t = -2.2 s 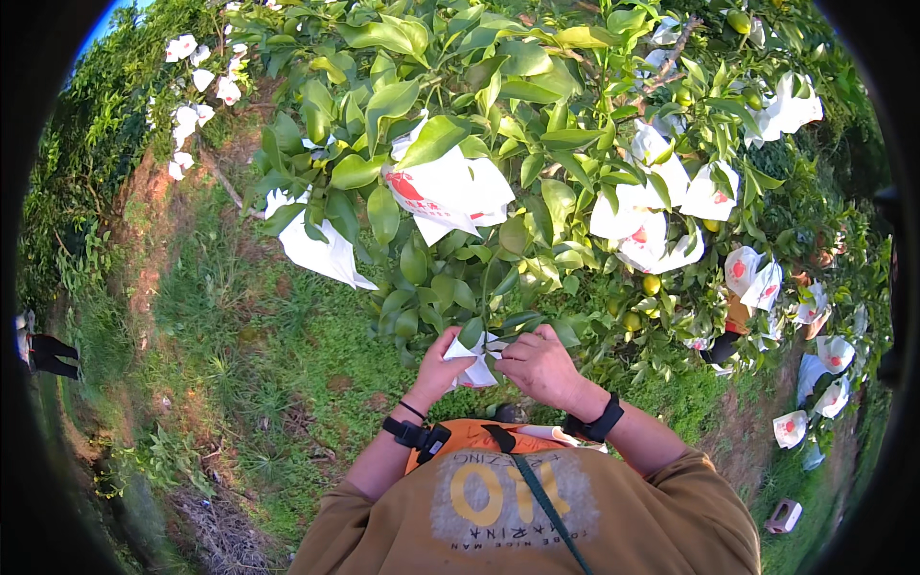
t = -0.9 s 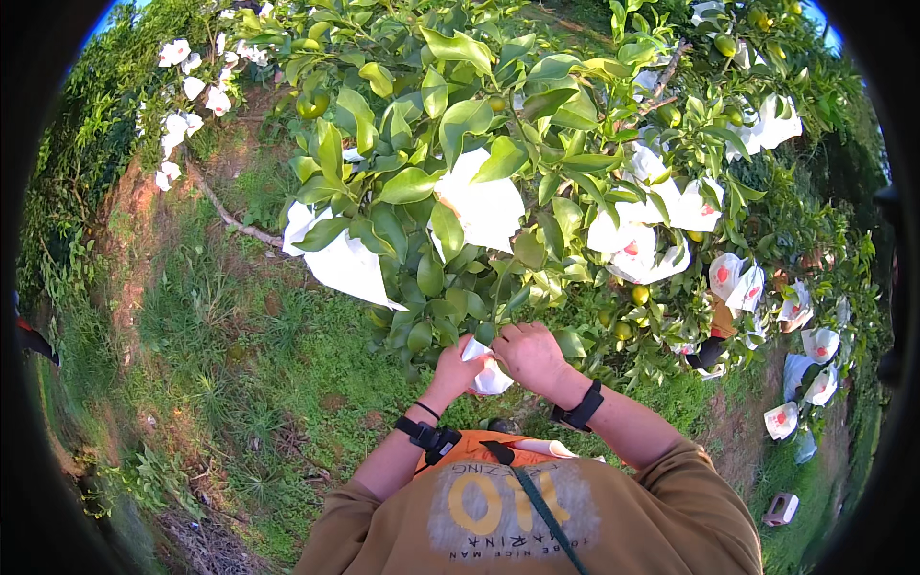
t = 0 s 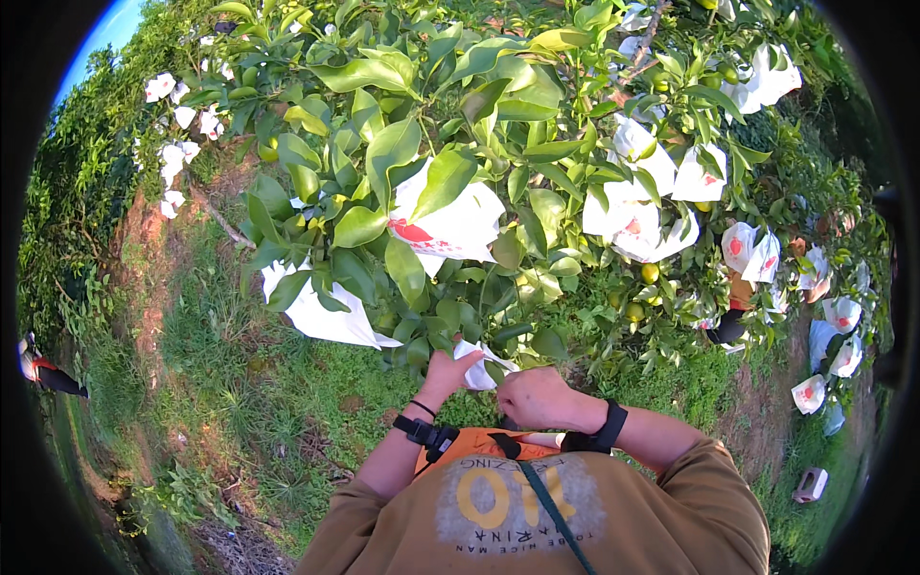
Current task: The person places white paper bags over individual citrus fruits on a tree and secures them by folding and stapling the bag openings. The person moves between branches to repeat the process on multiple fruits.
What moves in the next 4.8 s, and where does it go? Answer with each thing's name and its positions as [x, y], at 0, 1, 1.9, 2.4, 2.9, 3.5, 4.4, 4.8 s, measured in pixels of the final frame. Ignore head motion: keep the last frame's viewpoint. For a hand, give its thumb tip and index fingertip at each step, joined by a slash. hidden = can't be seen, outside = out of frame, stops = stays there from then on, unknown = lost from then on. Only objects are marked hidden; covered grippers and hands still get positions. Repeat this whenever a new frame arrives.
white paper fruit bag with red print: [483, 368] [479, 357] [471, 357] [464, 354] [465, 360] [459, 355] [467, 354] [470, 356]
left hand: [481, 352]/[474, 339] [474, 336]/[473, 325] [456, 322]/[464, 329] [452, 328]/[461, 326] [455, 336]/[472, 324] [452, 327]/[470, 310] [455, 326]/[477, 318] [456, 328]/[476, 321]
right hand: [505, 407]/[513, 404] [495, 321]/[493, 321] [486, 341]/[487, 329] [478, 353]/[470, 340] [474, 347]/[473, 342] [467, 358]/[462, 348] [493, 369]/[483, 364] [506, 383]/[503, 378]

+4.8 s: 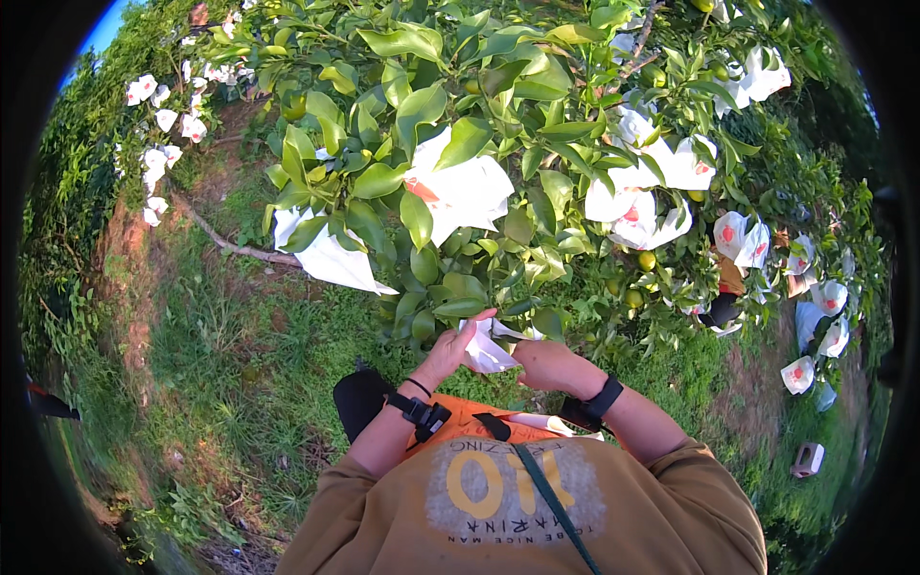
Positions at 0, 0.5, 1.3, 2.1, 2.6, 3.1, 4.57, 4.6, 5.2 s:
white paper fruit bag with red print: [489, 349] [484, 346] [482, 345] [487, 345] [490, 349] [494, 357] [498, 365] stops
left hand: [476, 322]/[492, 314] [463, 314]/[484, 307] [476, 337]/[471, 326] [459, 325]/[459, 315] [459, 319]/[465, 316] [468, 324]/[477, 325] [503, 340]/[499, 337] stops
right hand: [526, 374]/[522, 369] [508, 369]/[510, 360] [498, 320]/[500, 320] [519, 346]/[521, 324] [521, 332]/[520, 322] [512, 337]/[515, 332] [522, 380]/[518, 352] [521, 381]/[517, 352] [513, 393]/[511, 375]

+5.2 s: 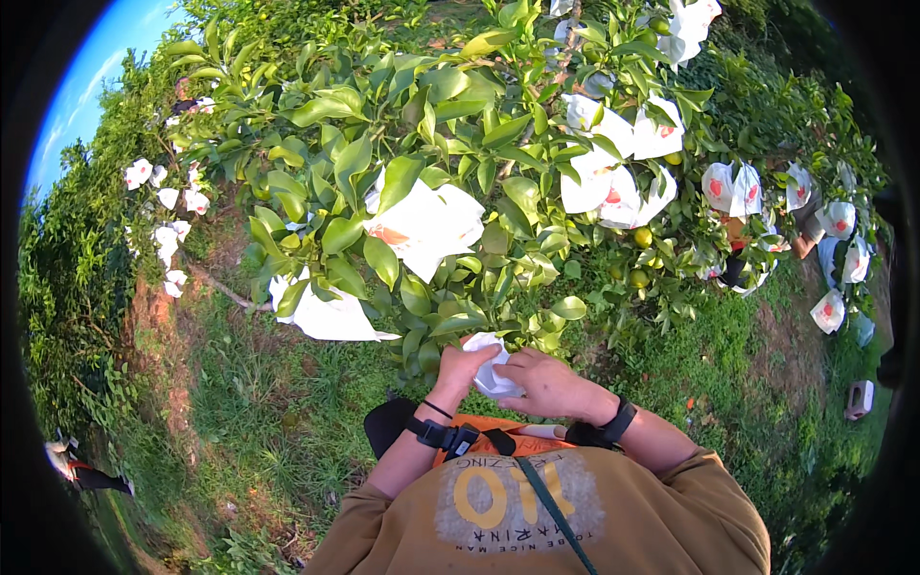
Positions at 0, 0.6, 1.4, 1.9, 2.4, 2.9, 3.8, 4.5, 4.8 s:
white paper fruit bag with red print: [493, 369] [500, 371] [512, 377] [507, 379] [503, 376] stops
left hand: [496, 347]/[491, 338] [487, 348]/[481, 337] [503, 366]/[502, 362] [499, 357]/[499, 359] [499, 352]/[501, 355] [491, 350]/[491, 343] stops
right hand: [509, 390]/[506, 373] [493, 342]/[495, 343] [511, 354]/[502, 351] [512, 350]/[507, 347] [509, 357]/[509, 355] [511, 351]/[511, 344] [513, 340]/[514, 336] [510, 351]/[497, 347] [508, 343]/[508, 340]

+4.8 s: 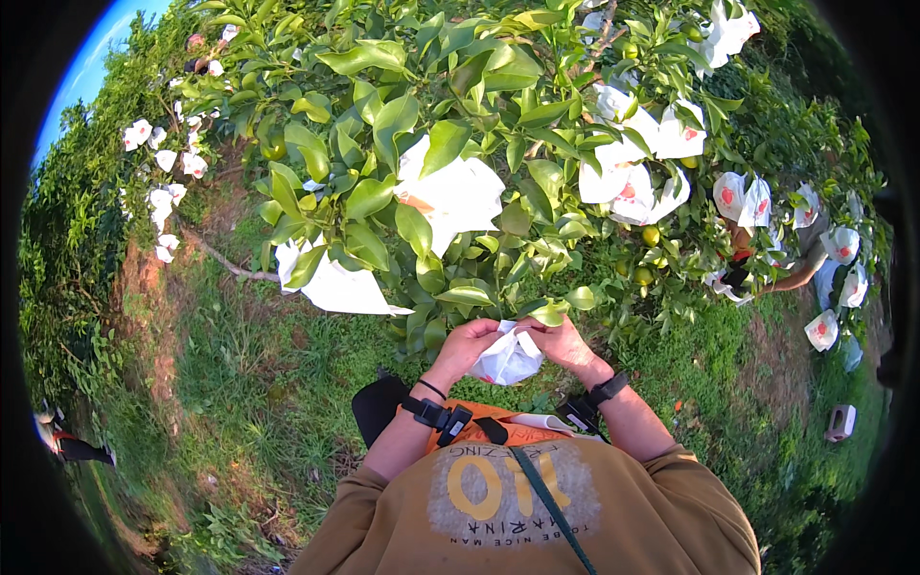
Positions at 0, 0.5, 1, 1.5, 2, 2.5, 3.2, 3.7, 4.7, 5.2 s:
left hand: [501, 334]/[506, 330] [496, 329]/[501, 327] [497, 329]/[498, 326] [492, 329]/[486, 322] [496, 330]/[495, 320] [498, 329]/[499, 322] [495, 334]/[501, 327] [490, 322]/[499, 322] [489, 322]/[492, 319] [491, 319]/[492, 316]
right hand: [519, 328]/[519, 325] [509, 323]/[514, 320] [514, 332]/[519, 326] [501, 324]/[502, 318] [497, 322]/[496, 301] [515, 323]/[513, 308] [501, 315]/[501, 315] [518, 322]/[509, 317] [522, 333]/[532, 328] [499, 318]/[505, 316]

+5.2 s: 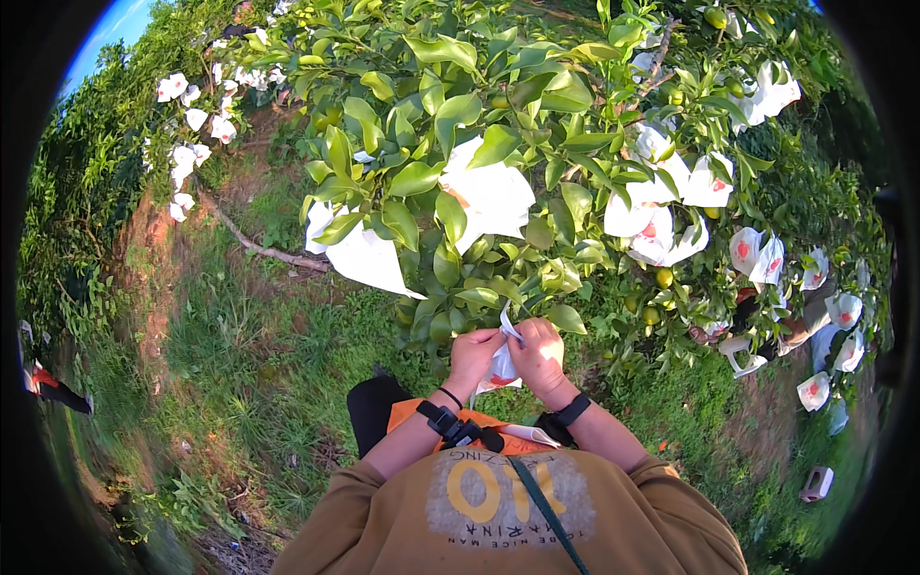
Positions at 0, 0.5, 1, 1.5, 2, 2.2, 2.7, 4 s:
white paper fruit bag with red print: [502, 362] [498, 361] [497, 364] [502, 363] [495, 363] [502, 369] [500, 374] [485, 383]
right hand: [513, 335]/[520, 334] [514, 351]/[507, 334] [512, 354]/[507, 339] [519, 323]/[510, 320] [529, 350]/[518, 354] [501, 332]/[487, 321] [497, 319]/[481, 316] [512, 341]/[511, 344]

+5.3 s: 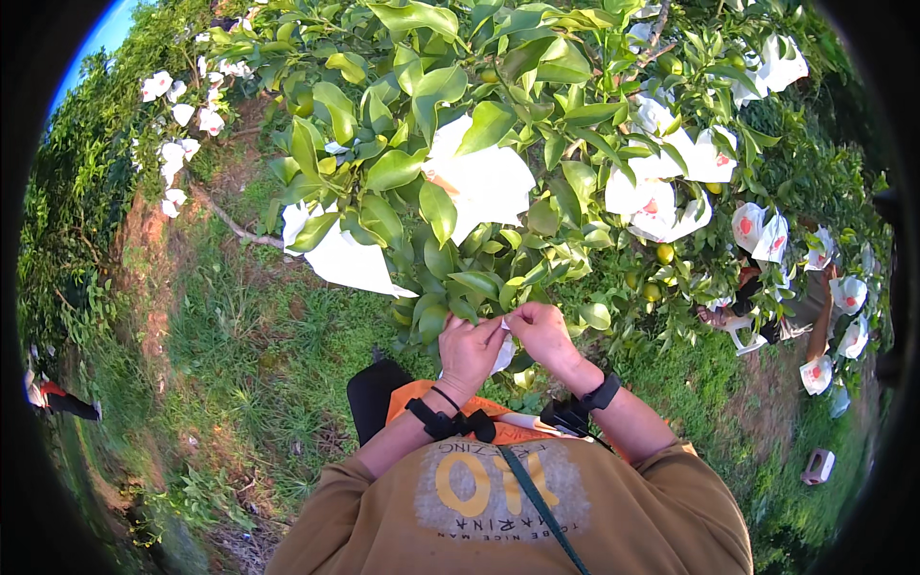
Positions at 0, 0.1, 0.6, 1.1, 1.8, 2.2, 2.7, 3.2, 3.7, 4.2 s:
left hand: [503, 329]/[503, 321] [502, 329]/[502, 326] [495, 314]/[500, 320] [497, 311]/[506, 322] [498, 319]/[495, 302] [500, 320]/[506, 300] [502, 328]/[512, 320] [502, 325]/[512, 320] [502, 327]/[500, 324] [505, 330]/[508, 322]
right hand: [508, 316]/[509, 324] [518, 316]/[514, 327] [511, 302]/[503, 297] [501, 308]/[490, 307] [508, 308]/[509, 310] [512, 307]/[514, 311] [518, 299]/[517, 303] [511, 304]/[514, 306] [519, 314]/[521, 317] [508, 317]/[512, 319]

